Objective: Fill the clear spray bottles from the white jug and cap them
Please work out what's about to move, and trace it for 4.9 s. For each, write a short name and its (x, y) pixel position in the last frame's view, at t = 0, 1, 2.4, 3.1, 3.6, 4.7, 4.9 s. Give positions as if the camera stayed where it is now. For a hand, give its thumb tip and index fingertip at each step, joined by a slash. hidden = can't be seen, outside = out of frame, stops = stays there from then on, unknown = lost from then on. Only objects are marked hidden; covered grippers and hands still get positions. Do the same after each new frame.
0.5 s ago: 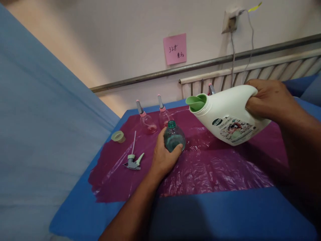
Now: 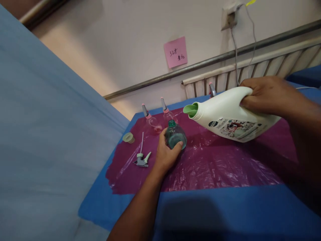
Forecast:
green translucent spray bottle: (175, 136) (162, 135) (164, 136) (164, 135) (165, 135) (168, 136) (169, 135)
white jug with green spout: (232, 115) (224, 124) (223, 125) (223, 125) (223, 126) (227, 127) (227, 127)
left hand: (180, 142)/(169, 129) (165, 146)/(159, 125) (159, 146)/(162, 126) (159, 146)/(164, 127) (158, 146)/(166, 128) (159, 146)/(170, 128) (159, 146)/(170, 128)
right hand: (241, 101)/(242, 100) (230, 107)/(231, 106) (222, 107)/(220, 102) (221, 109)/(219, 103) (220, 110)/(218, 106) stops

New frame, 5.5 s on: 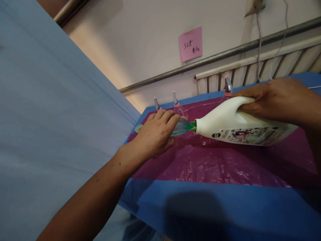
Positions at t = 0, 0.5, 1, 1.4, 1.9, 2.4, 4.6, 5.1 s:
green translucent spray bottle: (180, 127) (180, 127) (181, 127) (184, 126) (189, 126) (186, 124) hidden (198, 132)
white jug with green spout: (241, 123) (240, 124) (240, 124) (240, 124) (240, 124) (241, 124) (271, 110) (271, 110)
gray and pale green spray head: hidden hidden hidden hidden hidden hidden (139, 160) (155, 157)
left hand: (168, 136)/(180, 119) (168, 134)/(180, 119) (167, 132)/(181, 119) (170, 126)/(184, 117) (177, 120)/(187, 119) (171, 123)/(186, 115) unknown
right hand: (237, 105)/(232, 100) (236, 105)/(232, 100) (236, 105)/(231, 101) (236, 105)/(230, 100) (234, 105)/(230, 101) (240, 105)/(233, 101) (171, 157)/(163, 156) (153, 152)/(154, 153)

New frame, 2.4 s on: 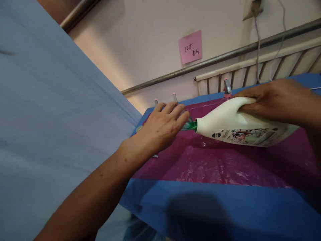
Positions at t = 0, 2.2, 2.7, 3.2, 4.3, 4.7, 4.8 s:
green translucent spray bottle: (187, 125) hidden (198, 133) (194, 134) (193, 135) (191, 137) (191, 139)
white jug with green spout: (241, 125) (268, 111) stops
gray and pale green spray head: hidden (140, 160) (156, 158) (161, 111) (190, 112) (188, 110) (188, 109)
right hand: (240, 106)/(233, 102) (171, 157)/(164, 156) (154, 153)/(155, 154) (168, 116)/(161, 108) (186, 119)/(192, 114) (186, 118)/(191, 114) (185, 117)/(190, 114)

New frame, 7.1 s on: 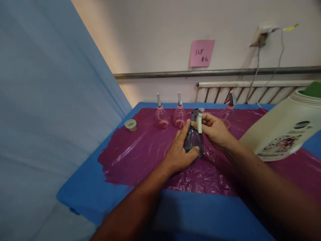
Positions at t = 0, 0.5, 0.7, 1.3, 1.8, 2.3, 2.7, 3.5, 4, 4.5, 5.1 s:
green translucent spray bottle: (194, 143) (193, 143) (193, 143) (194, 142) (195, 143) (194, 142) (193, 141) (194, 138) (197, 131) (196, 117) (195, 118)
gray and pale green spray head: (198, 118) (197, 116) (196, 116) (198, 116) (201, 117) (199, 116) (200, 116) (196, 114) (206, 107) (204, 98) (200, 100)
left hand: (197, 149)/(189, 120) (196, 148)/(187, 119) (196, 148)/(187, 119) (196, 149)/(190, 119) (198, 151)/(189, 121) (197, 148)/(189, 119) (198, 148)/(183, 121) (202, 150)/(186, 124) (197, 144)/(186, 124) (206, 153)/(196, 162) (204, 152)/(193, 161)
right hand: (192, 127)/(196, 121) (191, 126)/(194, 121) (192, 124)/(195, 121) (195, 122)/(193, 118) (191, 128)/(196, 119) (195, 123)/(193, 116) (194, 127)/(195, 116) (188, 124)/(197, 109) (201, 119)/(203, 111) (198, 104)/(202, 100) (228, 100)/(242, 86)

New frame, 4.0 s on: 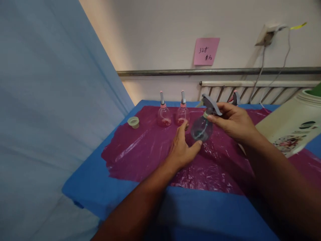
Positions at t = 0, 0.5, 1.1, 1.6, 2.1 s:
green translucent spray bottle: (202, 129) (199, 115) stops
gray and pale green spray head: (210, 106) (207, 96) (203, 99) stops
clear pink spray bottle: (231, 117) (231, 117) (231, 117) (220, 121) (215, 134)
gray and pink spray head: (235, 98) (235, 98) (235, 98) (233, 101) (227, 106)
left hand: (199, 142)/(189, 123) (208, 151)/(199, 160) (206, 150)/(196, 159) (206, 148)/(196, 158) (209, 150)/(199, 128)
right hand: (205, 118)/(206, 110) (201, 103)/(205, 99) (231, 99)/(245, 85) (227, 109)/(231, 105) (218, 116)/(225, 109)

